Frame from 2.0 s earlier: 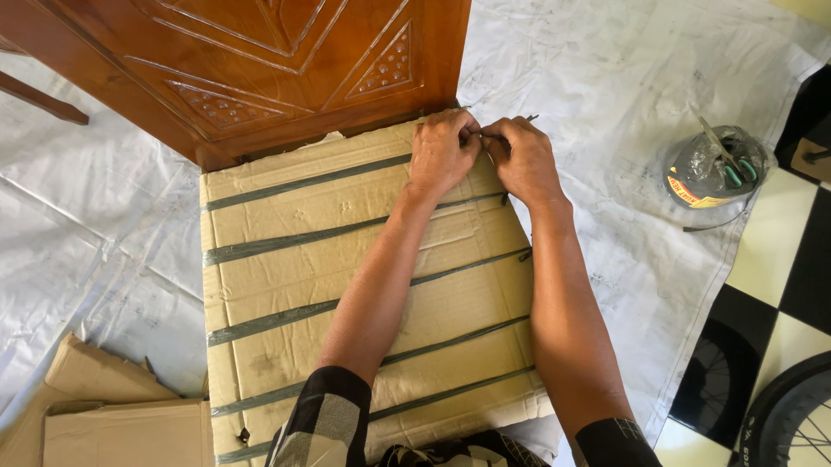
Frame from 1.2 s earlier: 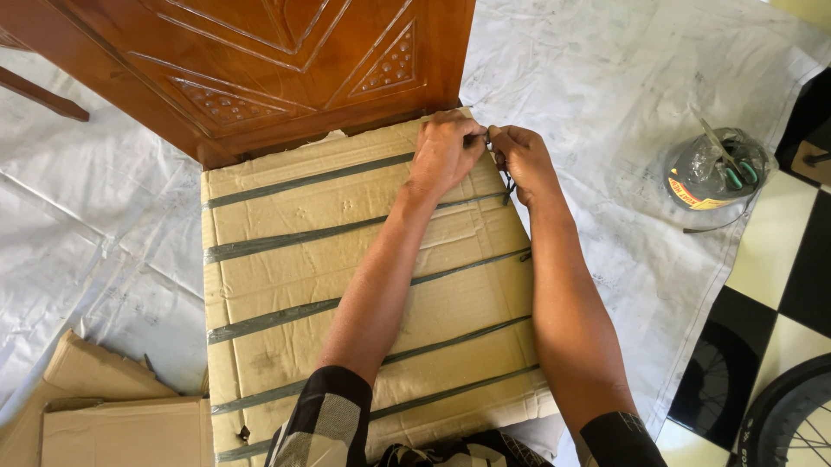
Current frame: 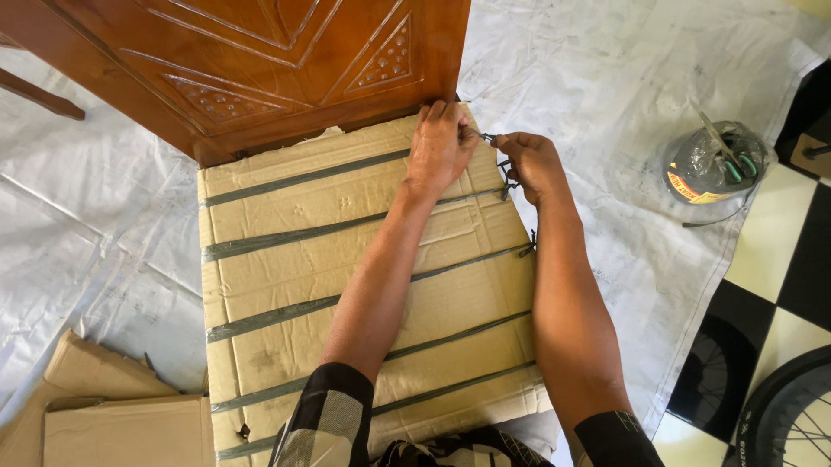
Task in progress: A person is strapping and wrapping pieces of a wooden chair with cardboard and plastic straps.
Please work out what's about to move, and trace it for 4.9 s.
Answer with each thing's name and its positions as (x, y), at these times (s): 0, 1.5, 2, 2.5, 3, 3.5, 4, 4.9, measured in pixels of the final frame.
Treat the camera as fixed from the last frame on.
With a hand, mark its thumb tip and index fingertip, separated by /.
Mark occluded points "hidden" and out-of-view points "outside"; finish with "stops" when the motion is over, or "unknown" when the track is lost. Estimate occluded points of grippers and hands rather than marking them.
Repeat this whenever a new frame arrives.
dark grey plastic strap: (357, 165) (356, 166) (352, 165) (348, 161) (344, 161) (268, 196) stops
left hand: (465, 133)/(462, 127) (474, 143)/(467, 140) (477, 149)/(471, 140) (472, 153)/(474, 132) (352, 231)/(358, 198) (264, 354)/(247, 328) (223, 393)/(212, 385) (237, 398)/(230, 395)
right hand: (497, 140)/(494, 145) (497, 135)/(495, 144) (509, 125)/(508, 124) (501, 111)/(497, 111) (464, 122)/(461, 120) (269, 285)/(268, 276) (239, 373)/(239, 361) (270, 409)/(262, 400)

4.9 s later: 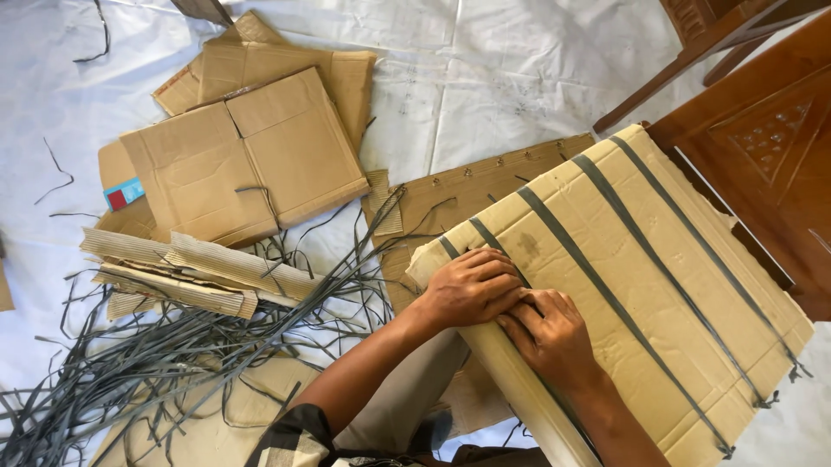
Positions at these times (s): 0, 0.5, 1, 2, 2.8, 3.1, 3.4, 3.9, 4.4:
flattened brown cardboard box: (244, 158) (244, 158) (244, 158) (244, 158) (244, 158) (244, 158) (264, 151) (263, 163) (263, 145)
left hand: (523, 288)/(516, 281) (534, 295)/(531, 288) (497, 320)/(495, 314) (385, 301)/(386, 290) (363, 310)/(368, 301) (345, 297)/(345, 291) (337, 300)/(329, 291) (340, 280)/(327, 280) (325, 349)/(324, 342)
right hand: (503, 315)/(509, 304) (529, 312)/(536, 293) (567, 299)/(571, 285) (599, 230)/(612, 242) (487, 215)/(497, 207) (427, 192)/(436, 185) (399, 177)/(412, 176) (369, 182)/(382, 184) (354, 215)/(374, 239)

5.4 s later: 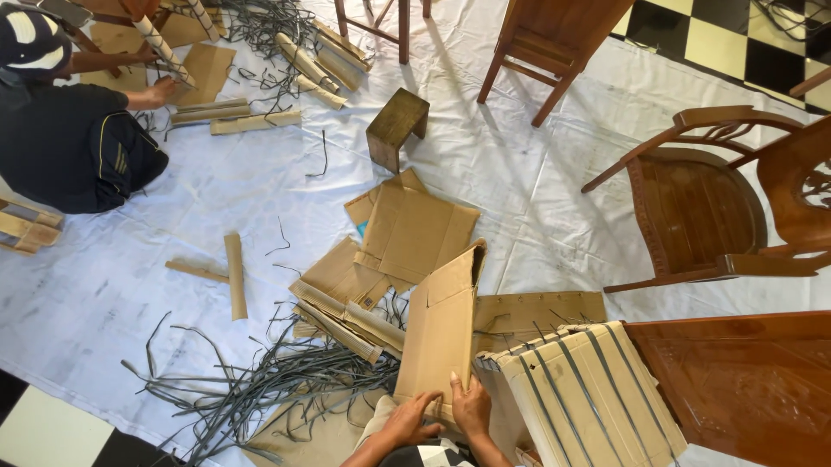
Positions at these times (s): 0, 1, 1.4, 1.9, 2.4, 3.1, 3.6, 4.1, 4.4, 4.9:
flattened brown cardboard box: (439, 331) (451, 315) (473, 306) (529, 292) (600, 271) (582, 241) (578, 215) (605, 202) (617, 204) (616, 195)
left hand: (438, 428)/(440, 390) (432, 392)/(442, 350) (451, 373)/(460, 337) (489, 364)/(512, 329) (532, 324)/(568, 301) (497, 276)/(526, 261) (520, 254)/(540, 241) (548, 258)/(572, 245) (549, 256)/(584, 247) (536, 209)/(573, 218)
right hand: (455, 376)/(457, 384) (453, 341)/(459, 345) (484, 329)/(476, 330) (549, 323)/(547, 307) (574, 322)/(572, 309) (642, 275)/(631, 273) (581, 256)/(579, 252) (633, 239)/(612, 240) (643, 244)/(626, 245) (623, 240)/(618, 239)

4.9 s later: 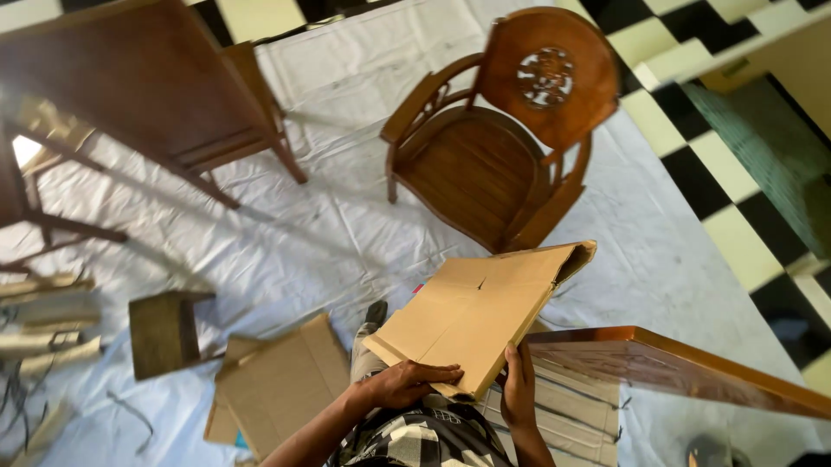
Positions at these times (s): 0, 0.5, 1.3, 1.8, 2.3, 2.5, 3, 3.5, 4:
flattened brown cardboard box: (470, 311) (461, 278) (464, 264) (475, 249) (475, 240) (485, 236) (469, 222) (477, 207) (521, 198)
left hand: (420, 393)/(457, 375) (404, 327)/(415, 322) (414, 286)/(413, 279) (409, 283)/(410, 277) (407, 263)/(434, 258) (413, 251)/(423, 233) (385, 241)/(388, 216) (384, 224)/(386, 197) (414, 196)/(436, 188)
right hand: (512, 350)/(503, 332) (468, 319)/(487, 301) (403, 304)/(458, 306) (463, 283)/(495, 283) (413, 274)/(462, 264) (408, 265)/(454, 254) (441, 248)/(485, 243) (513, 249)/(551, 244) (553, 254)/(600, 263)

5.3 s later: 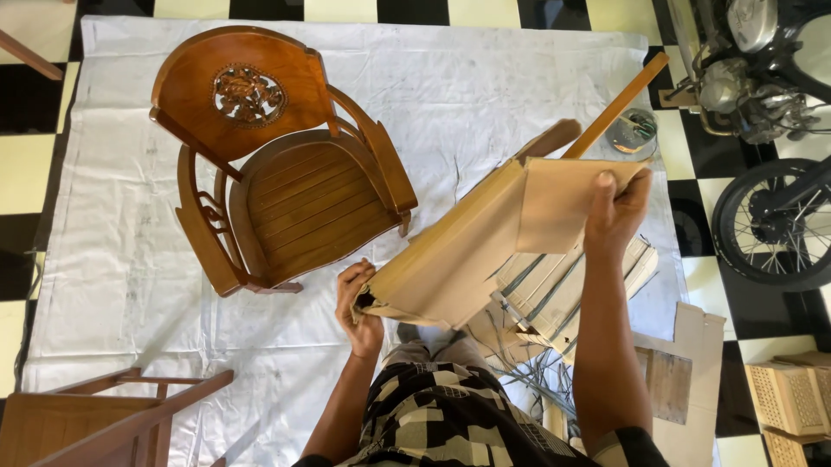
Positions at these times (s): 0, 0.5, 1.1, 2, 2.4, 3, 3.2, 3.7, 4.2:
flattened brown cardboard box: (474, 240) (519, 219) (433, 268) (385, 343) (429, 326) (461, 287) (449, 274) (441, 343) (439, 351)
left hand: (361, 304)/(376, 273) (423, 259)/(424, 247) (322, 324)/(347, 305) (279, 296)/(296, 290) (333, 280)/(357, 272) (419, 211)/(416, 210) (411, 179)/(420, 180) (493, 251)/(491, 263) (499, 253)/(488, 264)
right hand: (605, 174)/(614, 174) (662, 139)/(671, 146) (591, 245)/(542, 239) (479, 339)/(482, 334) (538, 375)/(535, 379) (500, 419)/(496, 406) (471, 422)/(452, 391) (502, 290)/(513, 251) (512, 301)/(512, 300)

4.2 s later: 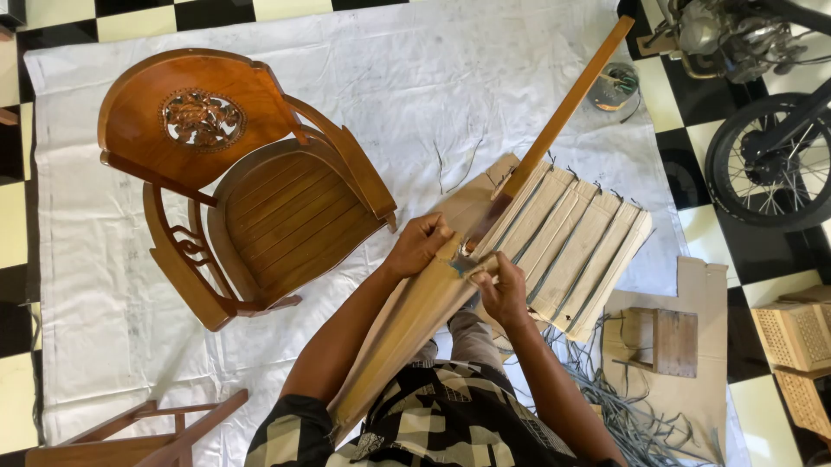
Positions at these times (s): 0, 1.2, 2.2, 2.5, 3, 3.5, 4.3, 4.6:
flattened brown cardboard box: (405, 331) (510, 187) (497, 191) (510, 181) (513, 193) stops
left hand: (451, 225)/(442, 238) (429, 269)/(431, 230) (467, 278)/(441, 238) (480, 282)/(454, 241) (451, 309)/(455, 250) (455, 301)/(455, 255) (452, 301)/(460, 255) (458, 298)/(463, 257)
right hand: (473, 271)/(475, 269) (580, 108)/(584, 125) (501, 187)/(528, 164) (495, 217)/(523, 188) (453, 291)/(465, 263) (459, 294)/(466, 265) (437, 306)/(468, 276) (434, 310)/(464, 285)

